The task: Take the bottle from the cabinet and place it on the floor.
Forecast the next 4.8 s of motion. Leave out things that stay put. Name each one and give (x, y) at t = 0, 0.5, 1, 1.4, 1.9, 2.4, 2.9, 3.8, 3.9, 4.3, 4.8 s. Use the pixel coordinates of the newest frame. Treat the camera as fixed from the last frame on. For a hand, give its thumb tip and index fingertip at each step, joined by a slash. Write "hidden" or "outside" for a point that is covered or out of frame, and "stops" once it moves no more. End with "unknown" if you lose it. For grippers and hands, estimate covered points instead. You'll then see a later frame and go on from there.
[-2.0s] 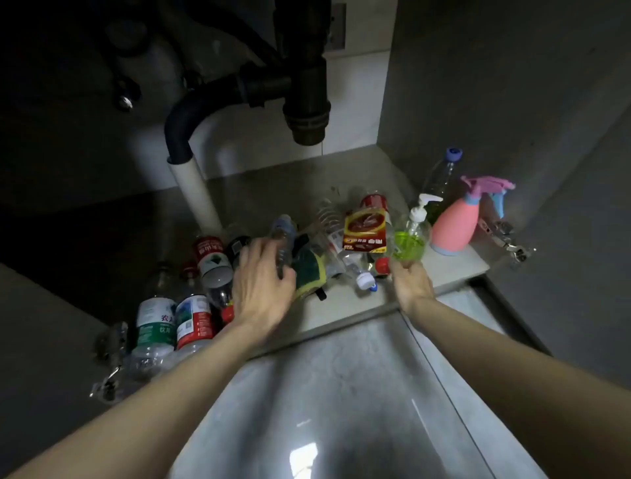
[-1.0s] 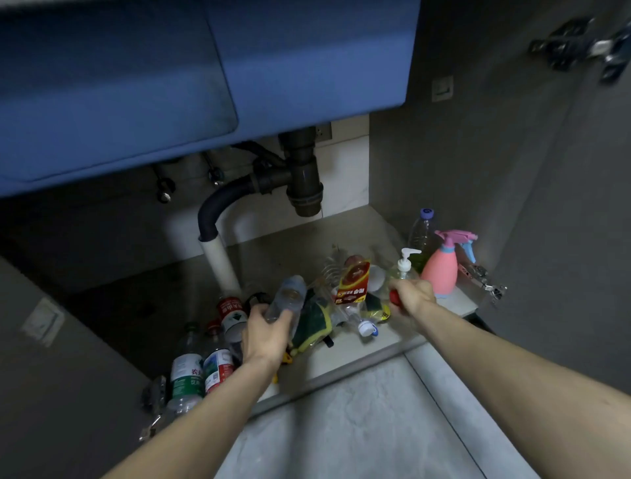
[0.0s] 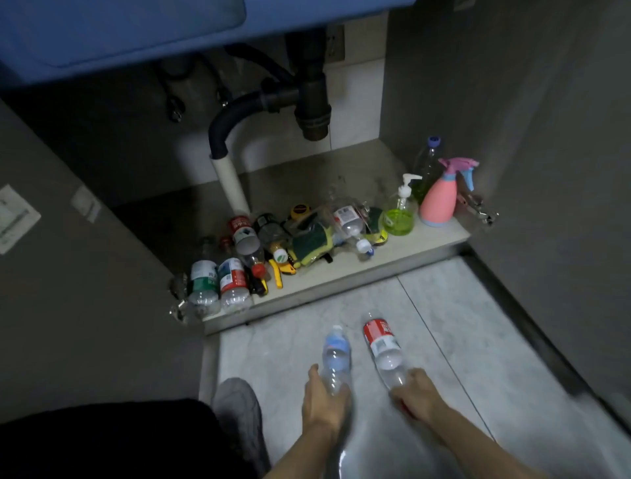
red-label bottle with red cap: (385, 354) (369, 363) stops
red-label bottle with red cap: (247, 244) (247, 244) (247, 235) (245, 221) (318, 251) (291, 366) (299, 367) stops
clear bottle with white label and white cap: (348, 219) (348, 219) (345, 215) (355, 208) (395, 260) (409, 327) (405, 344) (404, 350) stops
red and yellow battery package: hidden hidden hidden hidden (430, 274) (442, 337) (425, 376) (436, 368) stops
red-capped bottle with landscape label: (233, 277) (233, 277) (233, 277) (233, 277) (233, 277) (233, 277) (233, 277) (236, 273) (236, 274) (233, 265) (271, 281)
clear bottle with dark green label: (270, 233) (270, 233) (270, 233) (270, 233) (270, 233) (270, 233) (270, 233) (265, 227) (266, 227) (273, 232) (355, 305)
left hand: (343, 383)/(315, 364) (259, 244)/(254, 238) (267, 256)/(239, 231) (263, 233)/(237, 219) (326, 289)/(304, 247) (310, 394)/(282, 360) (296, 373)/(284, 358) (245, 288)/(218, 273) (250, 288)/(220, 275) (242, 272)/(217, 276) (285, 297)/(266, 303)
right hand: (397, 401)/(405, 386) (369, 223)/(380, 217) (353, 243)/(364, 203) (366, 223)/(382, 209) (411, 288)/(428, 266) (419, 357)/(445, 342) (417, 334)/(418, 330) (265, 250)/(284, 238) (268, 252)/(286, 241) (293, 229)/(298, 233) (417, 254)/(411, 280)

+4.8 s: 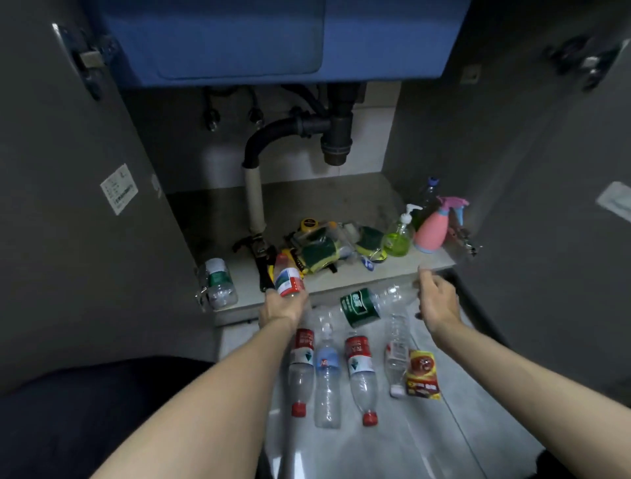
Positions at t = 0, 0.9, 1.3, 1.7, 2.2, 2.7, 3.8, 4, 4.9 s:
red-capped bottle with landscape label: (288, 279) (337, 375) (352, 431) (341, 457) (347, 457) (347, 465) hidden hidden (355, 465)
clear bottle with dark green label: (363, 306) (392, 451) (393, 440) outside (437, 447) (418, 442) hidden hidden (437, 442)
green-capped bottle with green and white label: (219, 281) (219, 281) (219, 281) (219, 281) (219, 281) (219, 281) (212, 263) (213, 260) (358, 408)
green and yellow sponge in plastic wrap: (319, 253) (319, 253) (319, 253) (319, 253) (319, 253) (319, 253) (320, 254) (321, 254) (414, 400)
left hand: (307, 291)/(286, 296) (348, 416)/(329, 396) (323, 429)/(334, 432) (322, 465)/(314, 461) outside/(327, 449) (322, 444)/(316, 436) (247, 264)/(226, 257) (242, 271)/(227, 257) (367, 448)/(356, 384)
right hand: (423, 265)/(413, 288) (439, 414)/(449, 437) (452, 435)/(452, 442) outside/(416, 446) outside/(461, 459) (423, 456)/(441, 456) (335, 243)/(351, 234) (335, 248)/(348, 244) (445, 391)/(450, 391)

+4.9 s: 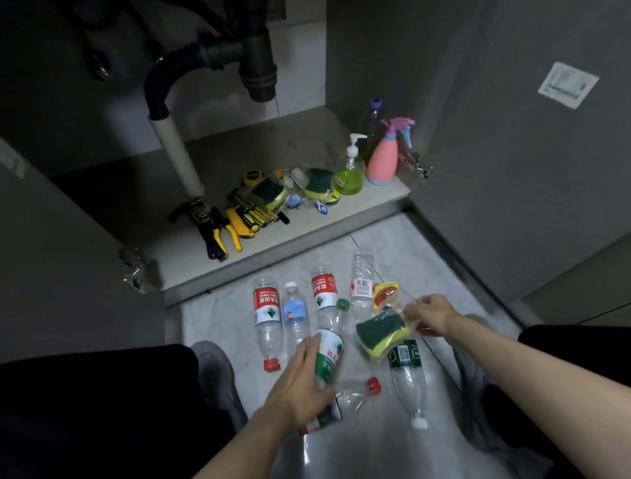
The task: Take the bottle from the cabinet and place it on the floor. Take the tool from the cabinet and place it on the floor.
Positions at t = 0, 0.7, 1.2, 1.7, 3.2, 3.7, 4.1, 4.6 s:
green-capped bottle with green and white label: (328, 351) (311, 368) stops
green and yellow sponge in plastic wrap: (382, 331) (371, 355) stops
claw hammer with black handle: (197, 225) (197, 225) (198, 224) (182, 225) (307, 241) (312, 261) (310, 265) (299, 274)
yellow-handled pliers: (224, 232) (224, 232) (224, 232) (222, 231) (401, 265) (413, 296) (413, 293) (414, 285)
left hand: (336, 386)/(319, 330) (243, 269)/(236, 268) (221, 236)/(208, 244) (189, 231)/(192, 244) (289, 259)/(281, 262) (300, 274)/(291, 278) (298, 280)/(293, 269) (253, 229)/(244, 238)
right hand: (408, 317)/(412, 315) (321, 227)/(318, 231) (251, 224)/(249, 227) (235, 241)/(235, 225) (389, 274)/(396, 277) (405, 295)/(421, 291) (402, 286)/(420, 284) (319, 235)/(314, 229)

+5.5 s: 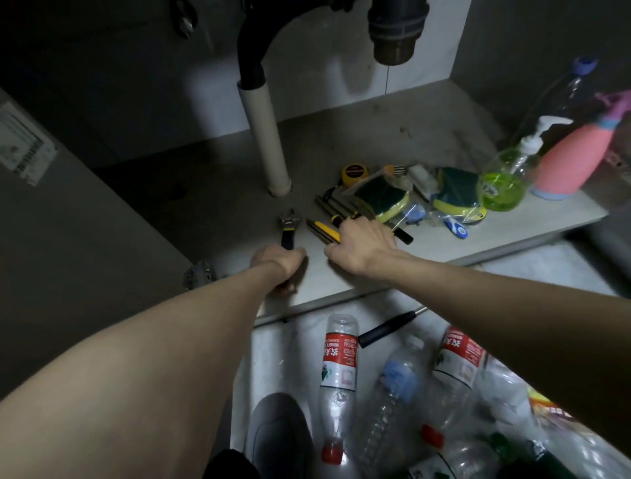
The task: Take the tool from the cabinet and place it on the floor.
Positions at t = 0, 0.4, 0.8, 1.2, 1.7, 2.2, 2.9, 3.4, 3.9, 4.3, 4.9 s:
adjustable wrench with black handle: (288, 242) (294, 220) (440, 313) outside outside outside stops
yellow utility knife: (326, 233) (413, 280) (573, 393) outside outside outside hidden hidden hidden hidden hidden
screwdriver with black and yellow dotted grip: (346, 230) (346, 230) (346, 230) (346, 230) (346, 230) (346, 230) (346, 230) (345, 230) (300, 241) (296, 234) (318, 238)
long screwdriver with yellow striped handle: (358, 226) (358, 226) (358, 226) (358, 226) (358, 226) (358, 226) (358, 226) (358, 226) (355, 229) (347, 230) (460, 268)
left hand: (300, 251)/(291, 270) (303, 234)/(294, 240) (445, 349)/(440, 365) outside outside outside (356, 279)/(346, 279) (363, 230)/(347, 243) (317, 256)/(300, 265) (295, 232)/(283, 252) (318, 258)/(299, 249)
right hand: (330, 243)/(349, 247) (415, 286)/(413, 301) (584, 419)/(614, 457) outside outside outside (485, 309)/(489, 323) (425, 228)/(414, 215) (372, 227)/(370, 227) (356, 237)/(359, 227) (455, 274)/(439, 280)

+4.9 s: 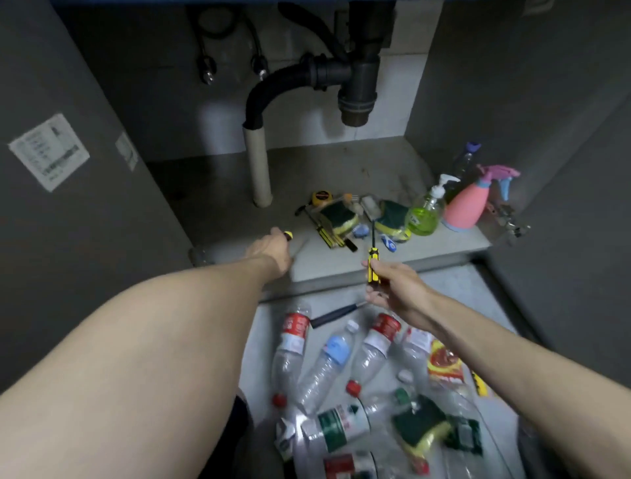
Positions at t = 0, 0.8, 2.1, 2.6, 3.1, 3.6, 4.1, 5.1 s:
screwdriver with black and yellow dotted grip: (287, 236) outside outside stops
long screwdriver with yellow striped handle: (374, 260) (507, 463) outside stops
screwdriver with yellow striped handle: (323, 233) (323, 233) (323, 233) (323, 233) (323, 234) (323, 232) (302, 237) (436, 478)
small screwdriver with yellow striped handle: (334, 237) (334, 237) (334, 237) (334, 237) (334, 237) (333, 233) (329, 236) (506, 461)
left hand: (285, 249)/(273, 243) outside (366, 398)/(356, 401) (319, 251)/(309, 250) (323, 229)/(313, 234) (328, 224)/(314, 233) (308, 244)/(296, 240) (439, 478)/outside
right hand: (369, 262)/(361, 267) outside (441, 379)/(439, 375) (361, 245)/(355, 234) (358, 230)/(361, 230) (341, 234)/(344, 239) (334, 240)/(343, 238) (496, 457)/(499, 470)

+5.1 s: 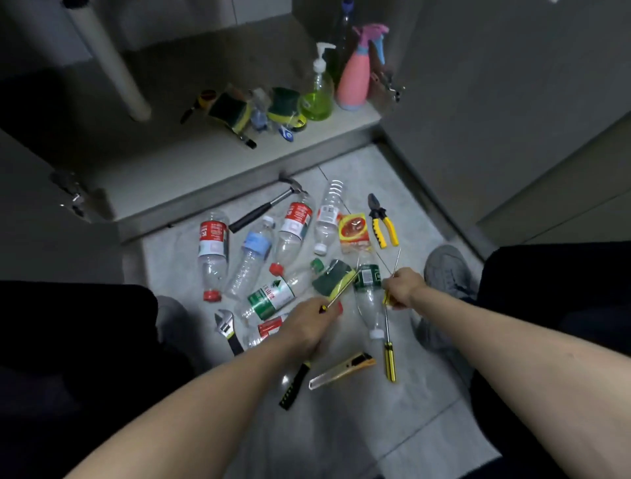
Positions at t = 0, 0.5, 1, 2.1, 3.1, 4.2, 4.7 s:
screwdriver with yellow striped handle: (329, 301) (274, 388) (267, 395) (271, 373) hidden hidden hidden
small screwdriver with yellow striped handle: (391, 281) (362, 381) (329, 411) (392, 281) hidden hidden hidden
green and yellow sponge in plastic wrap: (230, 111) (230, 111) (230, 111) (230, 111) (229, 114) (264, 123) (368, 152)
yellow and black tape measure: (207, 99) (207, 99) (207, 99) (207, 99) (207, 99) (218, 96) (298, 176)
left hand: (338, 304)/(330, 324) (271, 400)/(277, 402) (267, 394)/(261, 397) (272, 232)/(275, 245) (197, 103)/(191, 101) (223, 96)/(218, 89) (309, 179)/(305, 165)
right hand: (386, 282)/(389, 290) (362, 382)/(360, 384) (327, 410)/(329, 411) (362, 211)/(357, 211) (238, 130)/(244, 100) (261, 148)/(283, 147) (368, 158)/(383, 162)

